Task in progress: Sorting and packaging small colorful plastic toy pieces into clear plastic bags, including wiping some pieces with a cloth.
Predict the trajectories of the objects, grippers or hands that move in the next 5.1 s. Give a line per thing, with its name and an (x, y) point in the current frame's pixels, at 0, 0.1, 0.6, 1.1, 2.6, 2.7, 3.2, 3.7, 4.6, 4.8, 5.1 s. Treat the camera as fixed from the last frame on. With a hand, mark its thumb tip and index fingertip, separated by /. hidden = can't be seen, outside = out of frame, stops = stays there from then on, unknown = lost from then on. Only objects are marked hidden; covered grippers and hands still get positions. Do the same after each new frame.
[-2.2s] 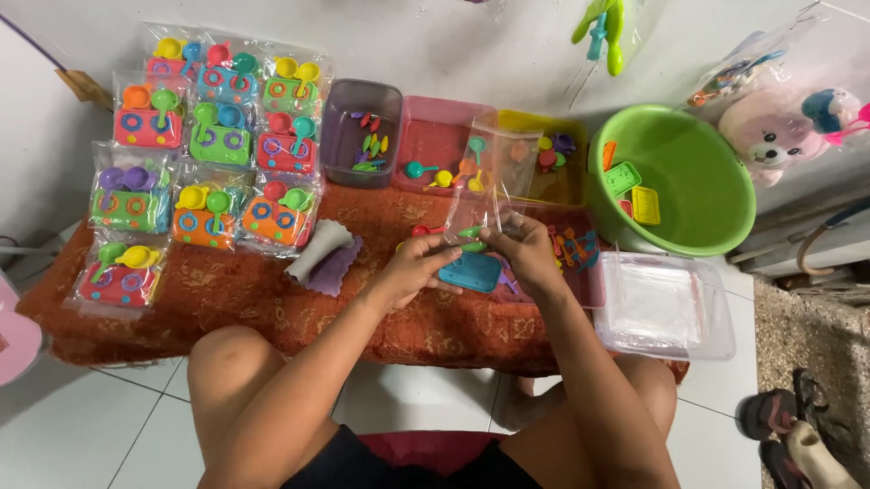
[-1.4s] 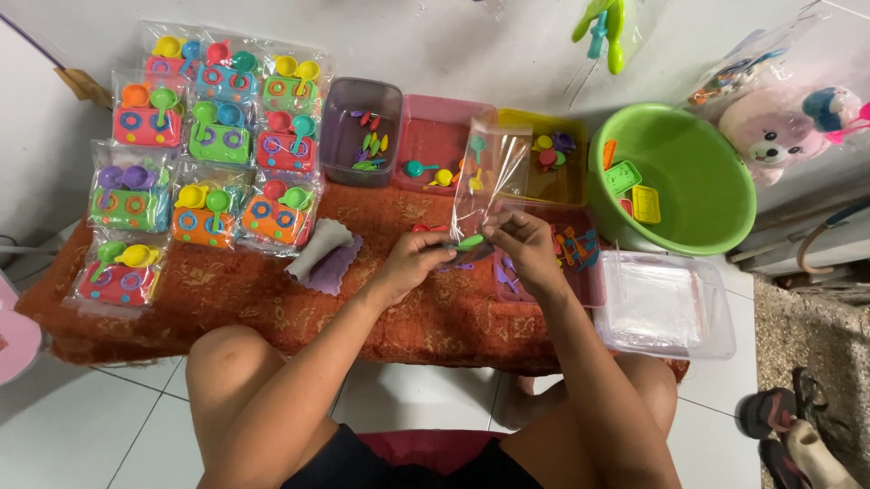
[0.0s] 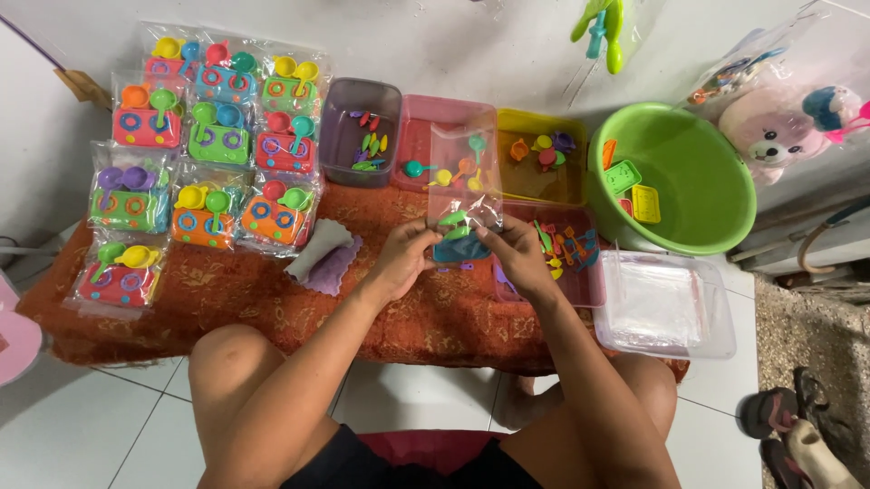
clear plastic bag with blue toy tray: (464, 194) (464, 190) (468, 191) (475, 201) (399, 206) (397, 205) (391, 204) (398, 208) (424, 235) (437, 235) (441, 232)
small green toy piece: hidden hidden hidden hidden hidden hidden hidden hidden (486, 221) (484, 229) (459, 242)
left hand: (445, 235)/(450, 232) (447, 236)/(449, 233) (452, 235)/(454, 227) (453, 235)/(460, 226) (385, 184)/(400, 182) (379, 179)/(387, 169) (376, 181)/(386, 170) (387, 188)/(395, 179) (415, 214)/(424, 207) (445, 230)/(447, 220) (457, 244)/(459, 241)
right hand: (474, 233)/(473, 229) (476, 232)/(474, 232) (481, 225)/(477, 234) (474, 226)/(477, 217) (446, 253)/(440, 244) (436, 254)/(431, 248) (451, 239)/(450, 235) (445, 253)/(445, 249) (498, 224)/(495, 218) (497, 233)/(492, 226) (466, 245)/(467, 236)

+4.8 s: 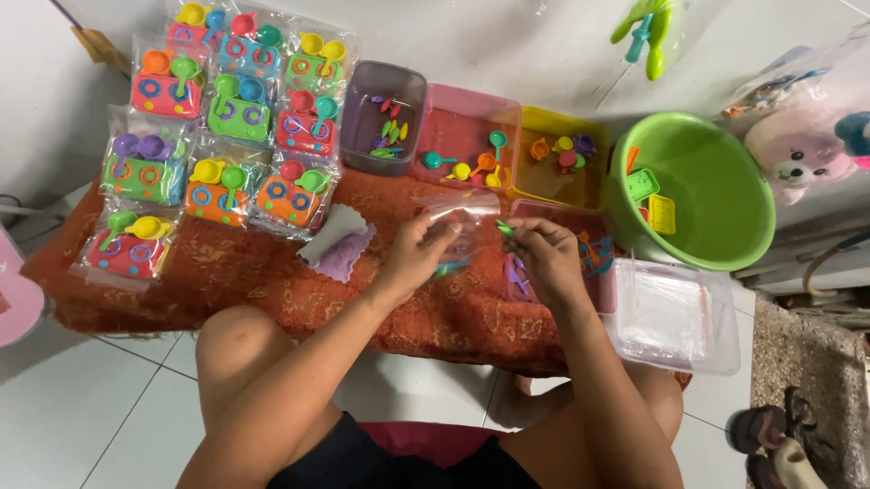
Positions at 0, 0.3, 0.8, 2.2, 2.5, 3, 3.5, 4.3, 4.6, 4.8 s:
clear plastic bag with blue toy tray: (458, 231) (462, 228) (463, 226) (475, 252) (474, 251) (480, 259) (466, 325) (484, 361) (493, 357) (497, 356)
small green toy piece: (504, 228) (480, 240) (496, 231) (498, 243) (501, 237) (501, 244) (509, 292) (521, 318) stops
left hand: (468, 227)/(469, 217) (478, 241)/(480, 239) (467, 231)/(474, 225) (491, 251)/(502, 236) (481, 252)/(492, 232) (491, 265)/(502, 237) (493, 307)/(506, 279) (502, 318)/(518, 305) (508, 316)/(521, 299) (512, 310)/(525, 306)
right hand: (517, 234)/(513, 225) (487, 244)/(488, 234) (503, 239)/(508, 226) (511, 239)/(506, 234) (509, 237)/(504, 232) (511, 244)/(506, 236) (522, 296)/(513, 285) (538, 317)/(531, 308) (528, 320)/(525, 308) (529, 313)/(522, 311)

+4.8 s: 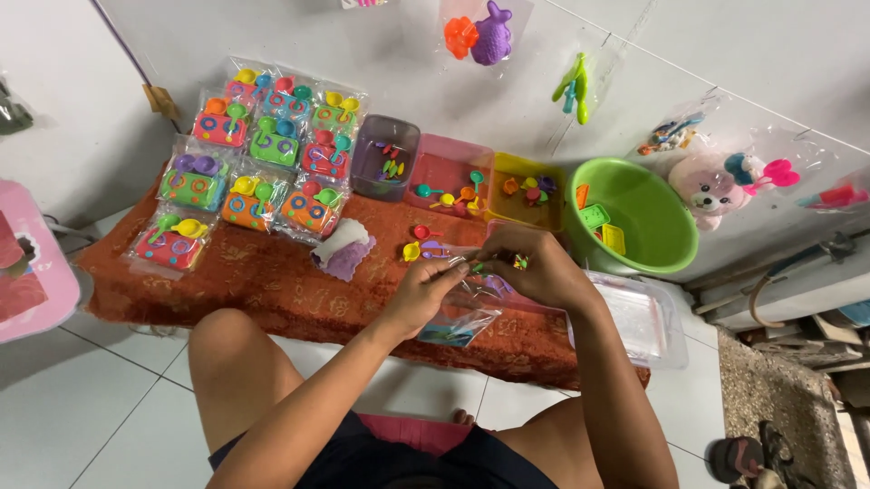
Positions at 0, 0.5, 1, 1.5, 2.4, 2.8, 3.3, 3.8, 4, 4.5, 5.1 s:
clear plastic bag with blue toy tray: (462, 302) (469, 299) (468, 306) (471, 295) (459, 309) (502, 283) (488, 307) (478, 309) (475, 302) (464, 311) (436, 315)
small green toy piece: (477, 268) (481, 272) (485, 277) (489, 282) (469, 317) (491, 306) (476, 335) (467, 343) (464, 341) (459, 356) (447, 345)
left hand: (473, 265)/(483, 267) (476, 266)/(483, 264) (474, 265)/(486, 264) (466, 264)/(478, 251) (476, 270)/(476, 260) (471, 364)/(466, 308) (455, 368)/(453, 349) (454, 364)/(453, 343) (449, 359)/(450, 345) (451, 365)/(448, 360) (442, 357)/(440, 352)
right hand: (486, 267)/(480, 263) (486, 270)/(483, 263) (484, 277)/(485, 270) (512, 266)/(536, 216) (457, 340)/(462, 318) (478, 321)/(482, 303) (486, 318)/(479, 319) (471, 327)/(470, 312) (469, 327)/(465, 313) (466, 330)/(469, 310) (459, 341)/(459, 345)

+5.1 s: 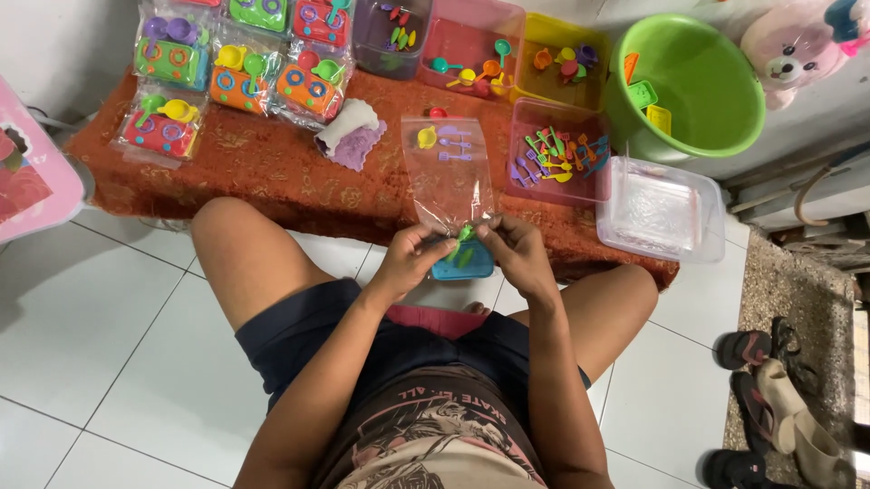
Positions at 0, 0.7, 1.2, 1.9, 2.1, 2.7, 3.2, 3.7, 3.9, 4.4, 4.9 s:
clear plastic bag with blue toy tray: (453, 201) (456, 218) (456, 218) (457, 223) (452, 224) (455, 224) (454, 221) (460, 222) (456, 218) (465, 222) (463, 223)
right hand: (477, 230)/(477, 234) (478, 220)/(476, 231) (473, 237)/(477, 235) (465, 244)/(466, 231) (466, 238)/(468, 233) (476, 226)/(471, 228) (483, 216)/(473, 230) (482, 221)/(478, 236) (482, 218)/(479, 240) (479, 219)/(476, 237) (472, 226)/(476, 226)

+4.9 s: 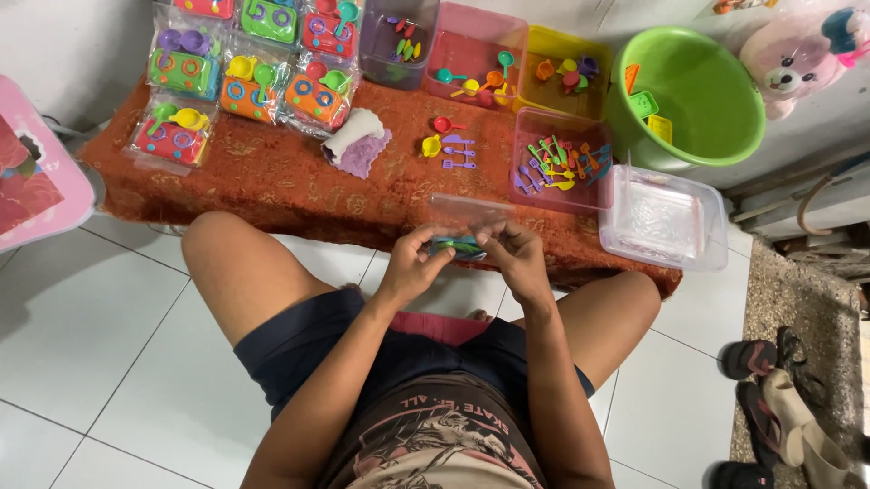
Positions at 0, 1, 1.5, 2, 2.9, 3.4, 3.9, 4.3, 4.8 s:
clear plastic bag with blue toy tray: (465, 231) (439, 206) (410, 134) (407, 136) (476, 210) (481, 227) (487, 234) stops
purple toy cutlery set: (458, 152) (458, 152) (458, 152) (457, 149) (522, 121) (531, 169) (537, 182) (529, 195) (518, 210)
left hand: (460, 250)/(456, 241) (434, 180)/(448, 174) (402, 132)/(411, 127) (395, 140)/(406, 131) (466, 212)/(475, 204) (476, 226)/(484, 218) (472, 231)/(487, 222) stops
right hand: (474, 234)/(478, 234) (453, 239)/(451, 234) (468, 168)/(481, 169) (470, 171)/(476, 167) (534, 142)/(546, 135) (535, 174)/(536, 164) (535, 178)/(534, 165) (522, 185)/(520, 174) (509, 196)/(506, 183)

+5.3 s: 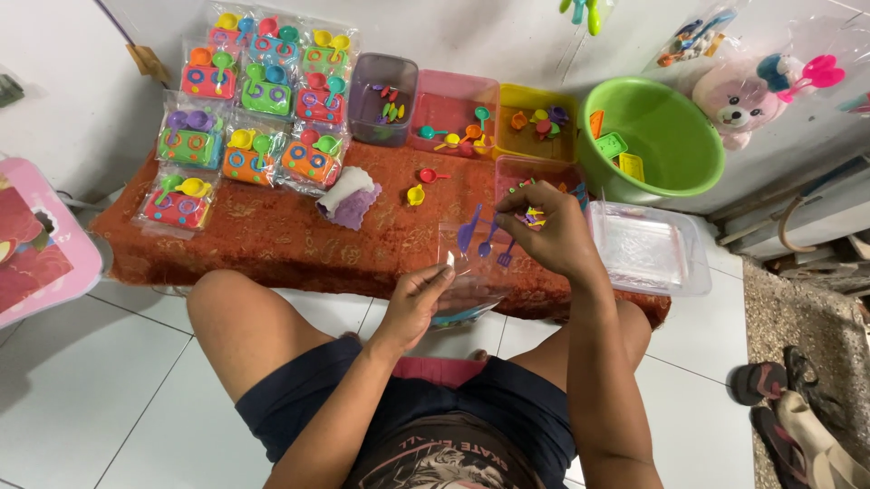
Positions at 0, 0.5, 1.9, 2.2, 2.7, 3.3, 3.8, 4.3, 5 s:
clear plastic bag with blue toy tray: (472, 276) (474, 277) (466, 257) (467, 243) (474, 242) (480, 243) (471, 247) (469, 246) (468, 241)
purple toy cutlery set: (488, 236) (489, 232) (471, 239) (472, 220) (476, 226) (487, 227) (468, 246) (465, 243) (456, 247)
left hand: (456, 273)/(470, 264) (464, 278)/(474, 264) (461, 254)/(468, 245) (465, 238)/(471, 229) (465, 243)/(475, 226) (474, 291)/(479, 253) (465, 301)/(473, 280) (465, 301)/(476, 278) (470, 291)/(468, 281)
right hand: (498, 226)/(500, 212) (503, 219)/(504, 202) (552, 322)/(552, 284) (568, 306)/(585, 258) (554, 213)/(578, 164) (479, 202)/(478, 189) (486, 202)/(476, 188) (488, 207)/(476, 207) (480, 232)/(482, 213)

